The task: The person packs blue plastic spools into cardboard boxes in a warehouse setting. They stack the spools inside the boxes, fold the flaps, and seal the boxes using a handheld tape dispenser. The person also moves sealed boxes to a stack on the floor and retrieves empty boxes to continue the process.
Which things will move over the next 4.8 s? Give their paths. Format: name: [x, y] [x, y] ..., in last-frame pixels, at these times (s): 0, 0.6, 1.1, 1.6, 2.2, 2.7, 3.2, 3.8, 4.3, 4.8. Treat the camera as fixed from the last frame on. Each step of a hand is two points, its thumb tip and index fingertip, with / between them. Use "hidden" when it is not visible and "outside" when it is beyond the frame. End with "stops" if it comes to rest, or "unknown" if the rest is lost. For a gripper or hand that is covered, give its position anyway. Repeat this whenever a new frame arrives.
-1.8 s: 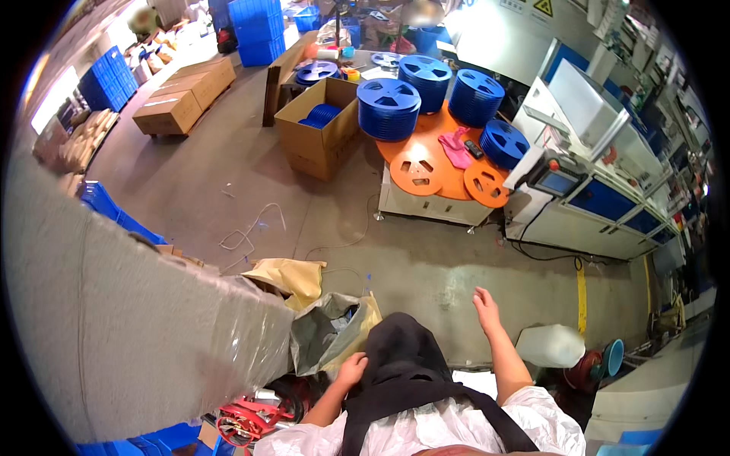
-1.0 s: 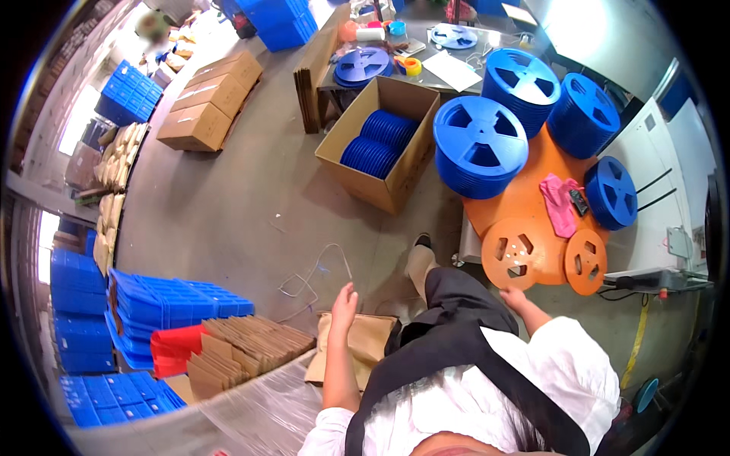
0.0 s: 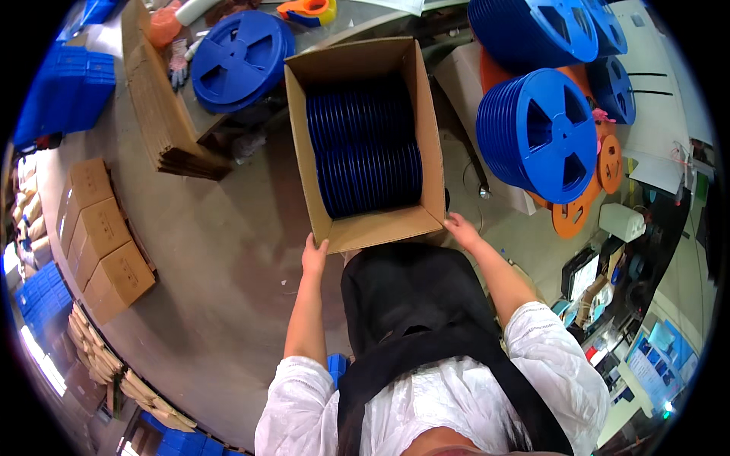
blue plastic spool: hidden hidden hidden [381, 169] [376, 179] [391, 182] [408, 180] [406, 182] [422, 177] [390, 178]
blue plastic spool: hidden hidden hidden hidden hidden hidden hidden [346, 180] [348, 178] [331, 159]
left hand: [323, 240]/[312, 232] [349, 245]/[343, 236] [352, 286]/[345, 275] [356, 280]/[351, 270] [347, 277]/[345, 268] [322, 272]/[320, 258] [363, 223]/[359, 208] [355, 194]/[351, 192] [358, 197]/[356, 197] [328, 166]/[322, 165]
right hand: [444, 220]/[449, 215] [460, 209]/[467, 206] [409, 205]/[405, 186] [381, 180]/[381, 170] [389, 210]/[390, 204] [407, 201]/[407, 196] [438, 197]/[431, 195] [446, 219]/[435, 219] [459, 214]/[449, 212] [434, 184]/[426, 192]

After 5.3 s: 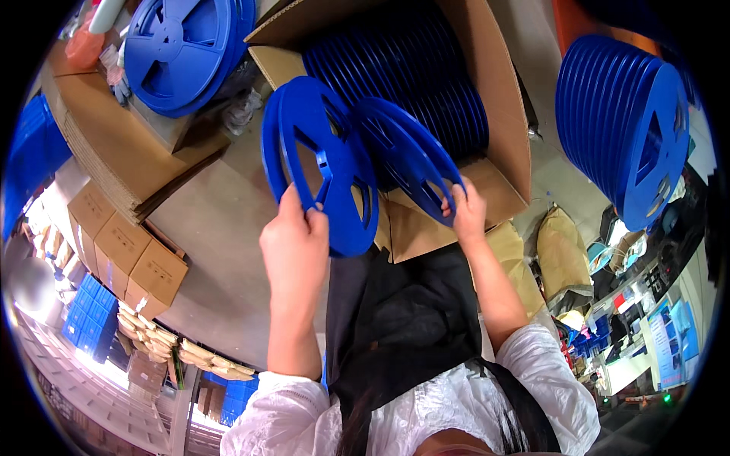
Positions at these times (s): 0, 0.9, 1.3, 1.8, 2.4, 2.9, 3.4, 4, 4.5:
blue plastic spool: [321, 165] [311, 155] [437, 113] [484, 121] [433, 128] [394, 130] hidden hidden hidden
left hand: [310, 208]/[303, 194] [289, 233]/[282, 196] [406, 153]/[411, 113] [382, 149]/[386, 122] [417, 177]/[411, 160] [425, 209]/[419, 190] [348, 230]/[327, 212] [371, 234]/[361, 217] [369, 228]/[359, 215]
right hand: [454, 185]/[447, 175] [371, 284]/[363, 213] [483, 194]/[483, 170] [528, 196]/[534, 180] [482, 197]/[482, 183] [426, 193]/[428, 173] [425, 223]/[424, 206] [423, 253]/[426, 228] [413, 216]/[417, 204]

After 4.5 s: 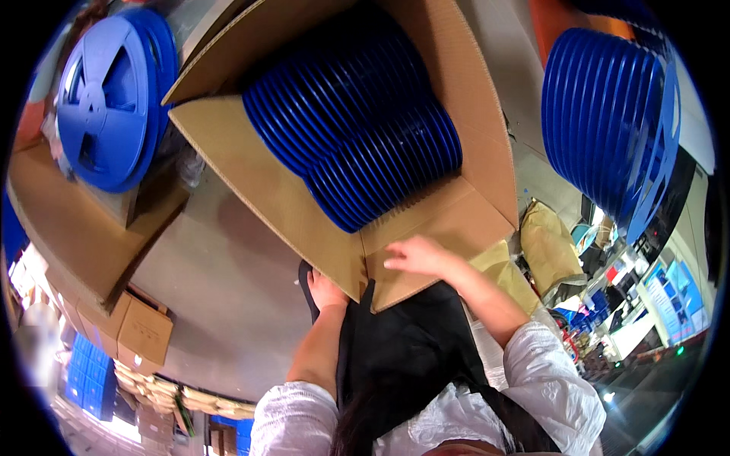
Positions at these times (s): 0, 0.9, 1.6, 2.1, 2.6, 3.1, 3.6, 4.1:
right hand: [391, 259]/[394, 243] [412, 77]/[413, 71] [397, 79]/[390, 71] [382, 85]/[380, 78] [369, 89]/[367, 85] [357, 96]/[352, 91] [340, 105]/[334, 98] [327, 109]/[321, 109]

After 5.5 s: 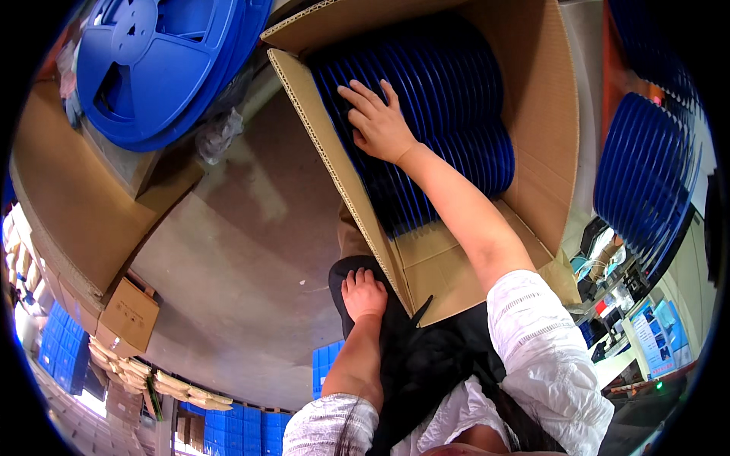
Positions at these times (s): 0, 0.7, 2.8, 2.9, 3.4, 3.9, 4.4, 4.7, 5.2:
brown cardboard box: [417, 139] [420, 151] [415, 119] [415, 117] [412, 127] stops
orange and blue tape dispenser: hidden hidden outside outside outside [473, 73] [443, 100] [444, 92] [432, 75]
left hand: [375, 280]/[368, 271] [344, 266]/[339, 258] [385, 1]/outside [392, 2]/outside [417, 36]/[412, 22] [411, 37]/[409, 13] [424, 50]/[424, 75] [412, 35]/[412, 48] outside/[365, 2]
right hand: [360, 130]/[352, 119] [453, 307]/[466, 278] [437, 162]/[459, 125] [432, 158]/[454, 124] outside [480, 109]/[465, 90] [453, 133]/[438, 117] [445, 140]/[443, 117] [429, 95]/[432, 101]

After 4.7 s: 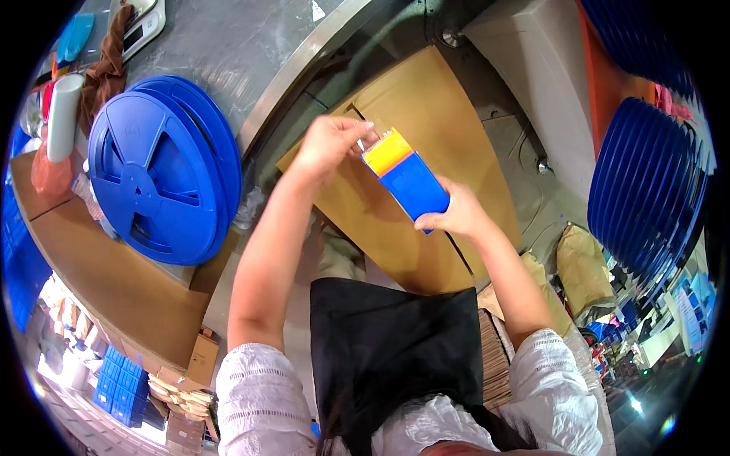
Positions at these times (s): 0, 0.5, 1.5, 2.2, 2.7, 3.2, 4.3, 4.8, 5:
brown cardboard box: [406, 173] [406, 173] [406, 173] [406, 173] [406, 173] [406, 173] [414, 226] [409, 256] [382, 293]
orange and blue tape dispenser: [407, 177] [393, 164] [445, 245] [479, 300] [463, 284] [430, 148] [222, 3] stops
left hand: [368, 121]/[373, 132] [331, 75]/[324, 80] [387, 144]/[403, 115] [454, 269]/[474, 258] [451, 276]/[452, 264] [373, 147]/[377, 118] [335, 172]/[339, 166] [301, 266]/[312, 259] [277, 341]/[288, 327]
right hand: [414, 225]/[417, 188] [392, 187]/[404, 177] [440, 266]/[447, 250] [468, 312]/[475, 300] [453, 288]/[458, 287] [419, 199]/[439, 167] [493, 267]/[483, 256] [521, 262]/[510, 254] [531, 244]/[516, 235]

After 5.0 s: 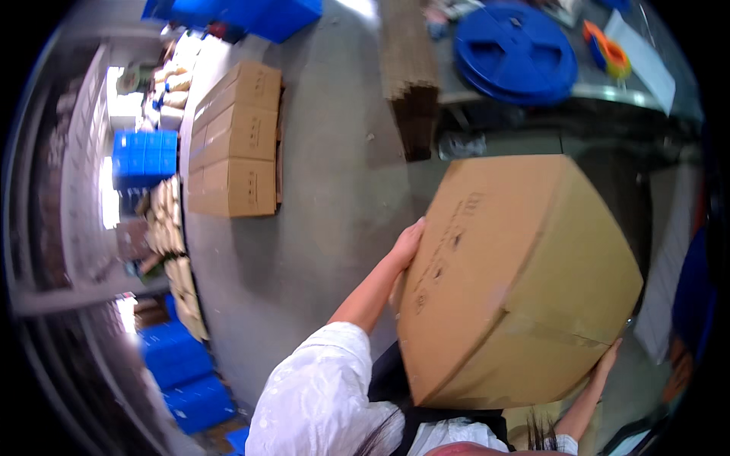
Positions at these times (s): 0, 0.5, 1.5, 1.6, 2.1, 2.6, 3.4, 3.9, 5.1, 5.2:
brown cardboard box: [513, 283] [404, 259] [257, 125] [247, 123] [221, 112] [206, 114] [203, 111] [203, 106] [212, 103] [212, 103]
left hand: [424, 219]/[435, 225] [314, 311]/[332, 306] [231, 191]/[245, 186] [228, 183]/[241, 178] [217, 158]/[229, 154] [185, 165]/[197, 165] [185, 161]/[195, 163] [182, 156]/[191, 158] [192, 148]/[198, 149] [194, 151]/[199, 152]
right hand: [619, 337]/[609, 332] [533, 192]/[544, 190] [238, 45]/[253, 40] [223, 49]/[237, 43] [199, 63]/[204, 58] [212, 57]/[218, 60] [208, 60]/[215, 62] [206, 65]/[214, 62] [292, 87]/[308, 88] [302, 89]/[317, 91]

